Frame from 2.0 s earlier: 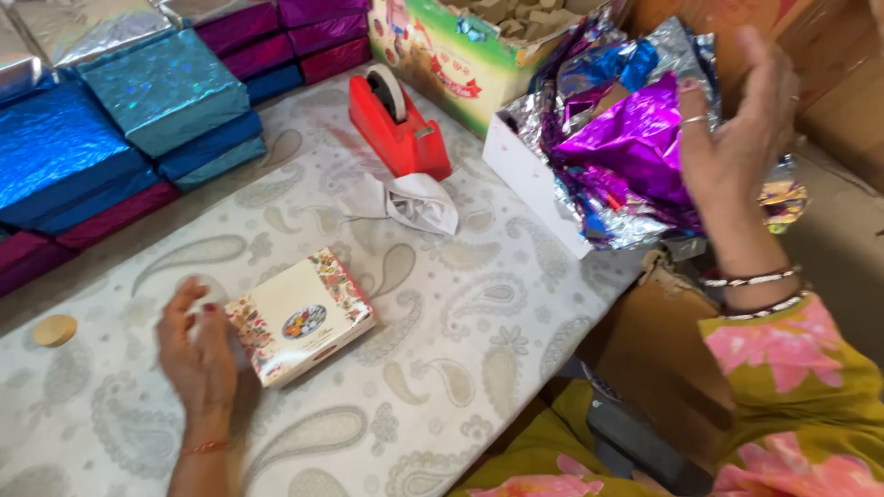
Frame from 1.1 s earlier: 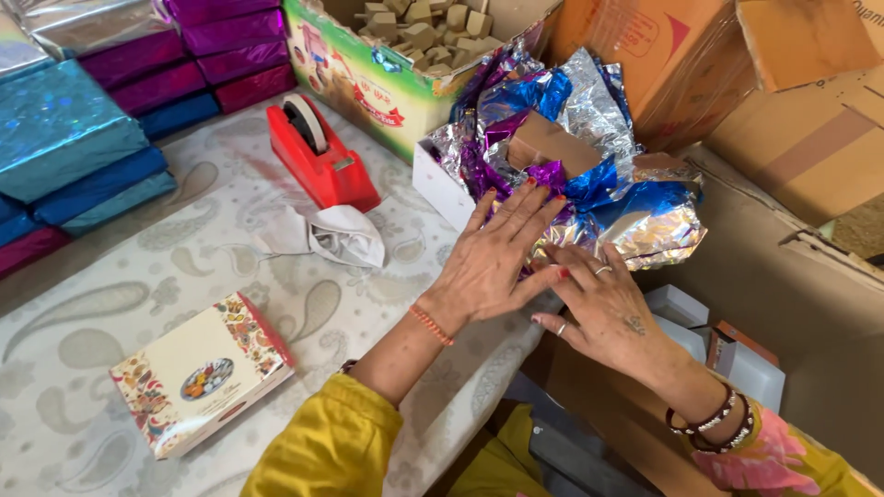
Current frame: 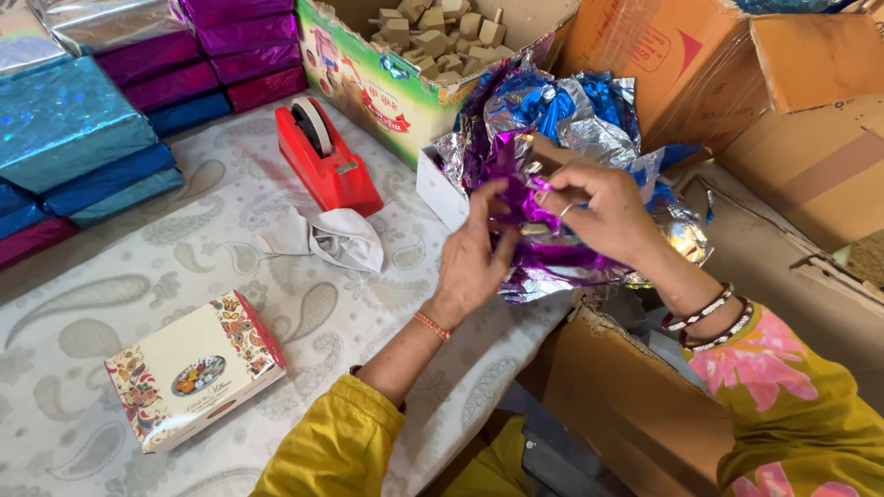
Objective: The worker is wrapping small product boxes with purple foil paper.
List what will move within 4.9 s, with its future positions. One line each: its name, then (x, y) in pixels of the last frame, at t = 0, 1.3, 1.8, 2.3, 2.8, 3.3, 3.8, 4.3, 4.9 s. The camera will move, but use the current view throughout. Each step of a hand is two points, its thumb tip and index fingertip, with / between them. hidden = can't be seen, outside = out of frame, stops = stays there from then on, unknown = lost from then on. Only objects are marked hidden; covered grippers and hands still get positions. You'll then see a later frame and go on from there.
small cream floral-print box: (195, 370) (195, 370) (195, 370) (179, 356) (237, 262) stops
purple and silver foil sheet: (522, 200) (393, 79) (228, 195) (80, 292) (115, 306) (129, 317) (134, 331) (109, 343) (104, 362)
left hand: (518, 234)/(510, 191) (346, 125)/(347, 112) (149, 300)/(125, 286) (82, 380)/(48, 356) (94, 395)/(73, 369) (111, 409)/(89, 378) (119, 399)/(95, 398) (43, 411)/(27, 400) (11, 427)/outside
right hand: (542, 198)/(547, 190) (537, 204)/(556, 146) (520, 186)/(539, 134) (228, 401)/(168, 348) (236, 316)/(207, 272) (229, 306)/(199, 259) (227, 371)/(191, 370) (214, 377)/(190, 378) (219, 325)/(209, 327)

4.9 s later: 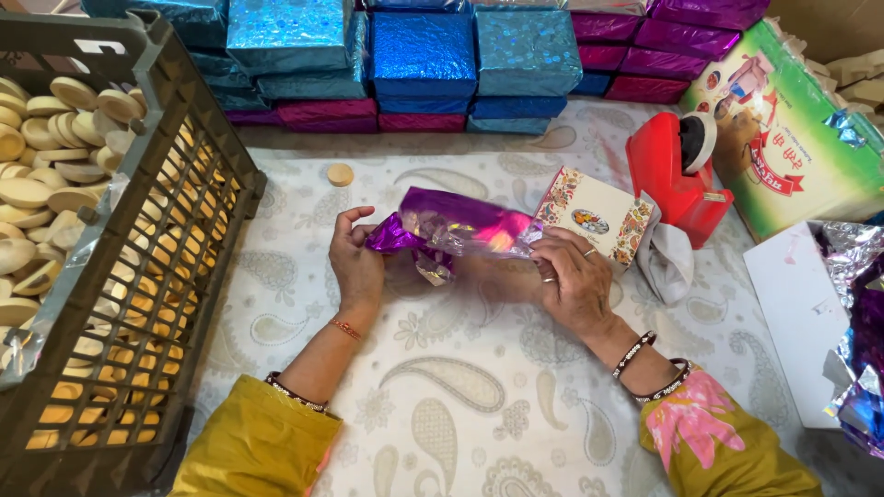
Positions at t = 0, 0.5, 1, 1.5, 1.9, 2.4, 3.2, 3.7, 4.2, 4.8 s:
purple and silver foil sheet: (456, 231) (451, 234) (442, 251) (432, 228) (449, 263) (447, 275) (442, 275) (439, 263) (453, 280) (455, 277)
left hand: (380, 234)/(374, 212) (396, 225)/(386, 205) (379, 214)/(380, 216) (346, 209)/(314, 180) (463, 302)/(462, 275) (470, 356)/(485, 286) (404, 251)/(382, 213) (462, 299)/(454, 246) (477, 324)/(473, 257) (460, 301)/(452, 247)
right hand: (540, 258)/(540, 255) (551, 251)/(550, 243) (542, 281)/(526, 273) (536, 287)/(524, 273) (521, 319)/(522, 296) (513, 305)/(513, 276) (495, 324)/(486, 280) (518, 300)/(516, 293) (542, 281)/(546, 261) (496, 313)/(492, 278)

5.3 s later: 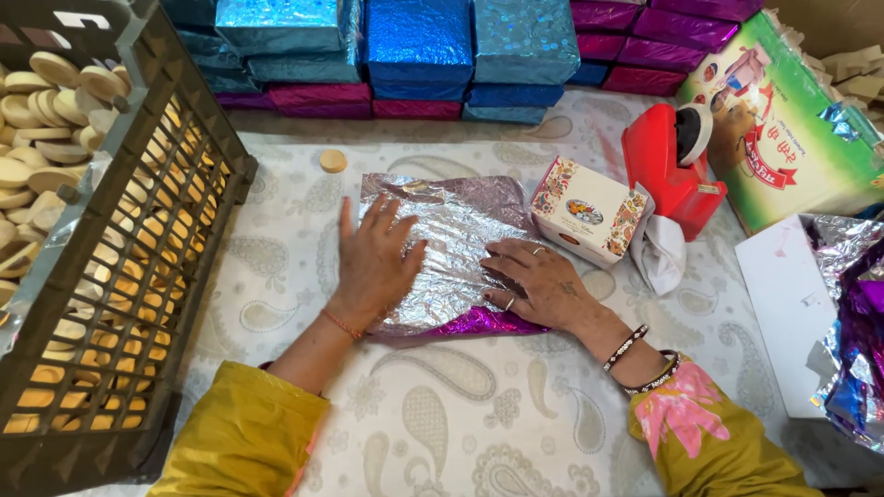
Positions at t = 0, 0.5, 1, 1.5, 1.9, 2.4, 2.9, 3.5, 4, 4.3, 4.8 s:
small cream floral-print box: (586, 213) (586, 213) (588, 211) (578, 209) (568, 216) (561, 225) (545, 231) (579, 190) (522, 218) (501, 226) (470, 255)
purple and silver foil sheet: (449, 257) (457, 258) (456, 259) (454, 259) (453, 258) (452, 259) (447, 262) (454, 262) (455, 257) (450, 259) (436, 286)
crumpled white cloth: (660, 251) (660, 251) (649, 261) (640, 270) (638, 244) (637, 212) (622, 209) (630, 264) (643, 259) stops
left hand: (427, 249)/(411, 218) (475, 307)/(481, 265) (476, 306)/(481, 263) (476, 307)/(481, 265) (475, 306)/(481, 265) (476, 306)/(484, 263) (477, 305)/(483, 262) (477, 306)/(482, 261) (456, 261)/(457, 227) (433, 230)/(447, 212) (437, 226)/(430, 214)
right hand: (488, 296)/(486, 263) (538, 244)/(540, 222) (610, 214)/(632, 192) (596, 214)/(612, 209) (586, 224)/(602, 206) (581, 226)/(591, 211) (575, 232)/(570, 222) (617, 198)/(601, 190) (551, 233)/(556, 205) (517, 262)/(548, 217) (511, 287)/(492, 270)

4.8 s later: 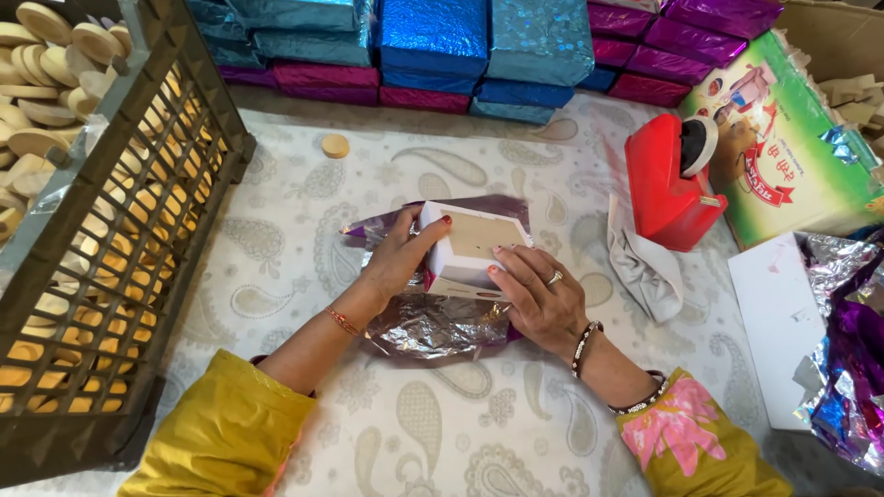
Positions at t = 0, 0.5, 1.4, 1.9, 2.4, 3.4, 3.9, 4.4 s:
small cream floral-print box: (474, 251) (497, 234) (483, 243) (473, 248) (469, 251) (471, 244) stops
purple and silver foil sheet: (438, 280) (449, 265) (470, 259) (470, 259) (470, 259) (473, 241) (473, 239) (475, 234)
left hand: (442, 220)/(432, 208) (429, 239)/(430, 211) (432, 225)/(428, 210) (443, 240)/(421, 199) (444, 243)/(428, 202) (470, 272)/(467, 269) (468, 263)/(459, 259) (469, 264)/(461, 260)
right hand: (511, 286)/(496, 267) (518, 278)/(528, 238) (514, 279)/(492, 259) (476, 301)/(474, 276) (498, 277)/(498, 242) (499, 277)/(497, 242) (508, 298)/(516, 268) (533, 251)/(536, 248)

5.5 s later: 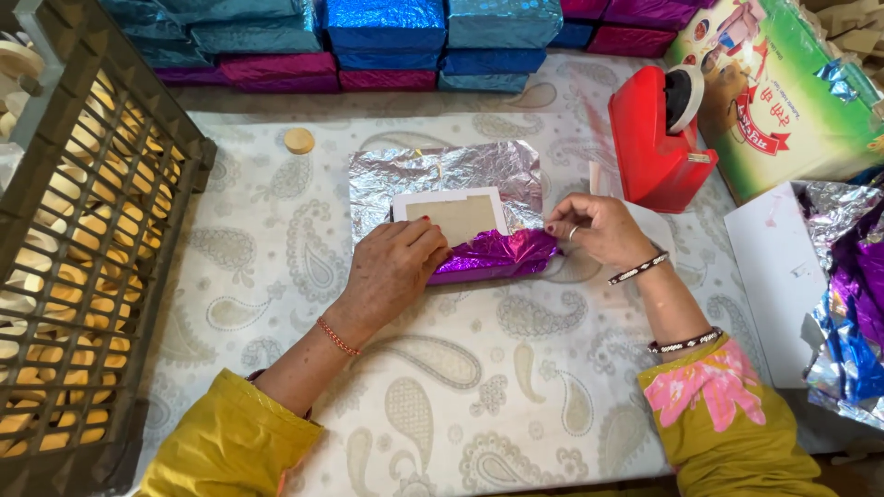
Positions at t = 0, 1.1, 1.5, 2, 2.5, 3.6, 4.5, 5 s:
left hand: (445, 253)/(436, 250) (445, 253)/(436, 250) (446, 254)/(437, 250) (446, 254)/(437, 248) (445, 253)/(439, 245) (437, 167)/(434, 144) (444, 197)/(445, 201) (456, 263)/(445, 215)
right hand: (552, 232)/(553, 226) (555, 289)/(545, 244) (550, 269)/(545, 247) (578, 217)/(570, 209) (477, 275)/(471, 241) (482, 279)/(464, 258) (483, 282)/(463, 258) (493, 277)/(465, 255)

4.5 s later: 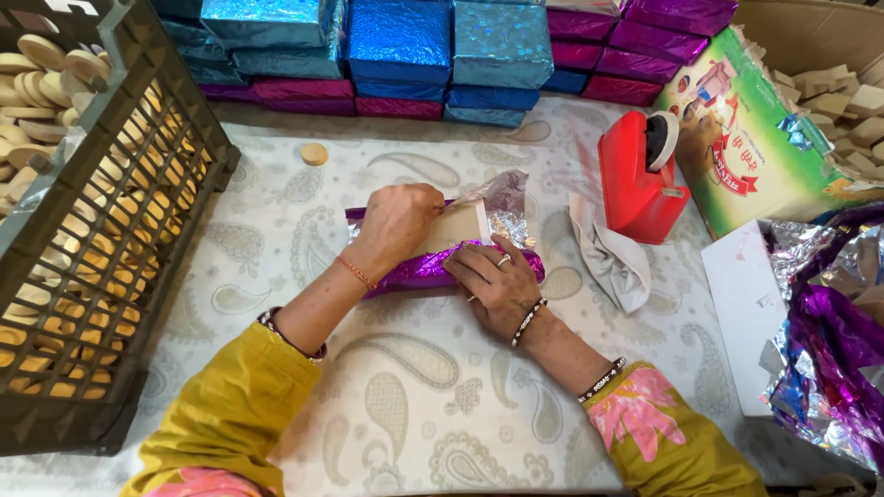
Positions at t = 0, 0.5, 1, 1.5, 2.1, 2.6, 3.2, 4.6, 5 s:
purple and silver foil sheet: (443, 240) (442, 239) (436, 238) (429, 237) (435, 242) (437, 244) (433, 245) stops
left hand: (435, 208)/(435, 212) (440, 267)/(434, 225) (438, 265)/(437, 228) (435, 265)/(434, 232) (434, 262)/(435, 229) (435, 265)/(434, 232) (435, 264)/(434, 231) (387, 219)/(400, 200) (428, 260)/(425, 227)
right hand: (465, 289)/(447, 263) (475, 284)/(449, 261) (468, 269)/(467, 243) (486, 221)/(475, 197) (515, 216)/(503, 209) (493, 215)/(481, 204) (475, 230)/(485, 195) (468, 249)/(457, 223) (470, 249)/(459, 223)

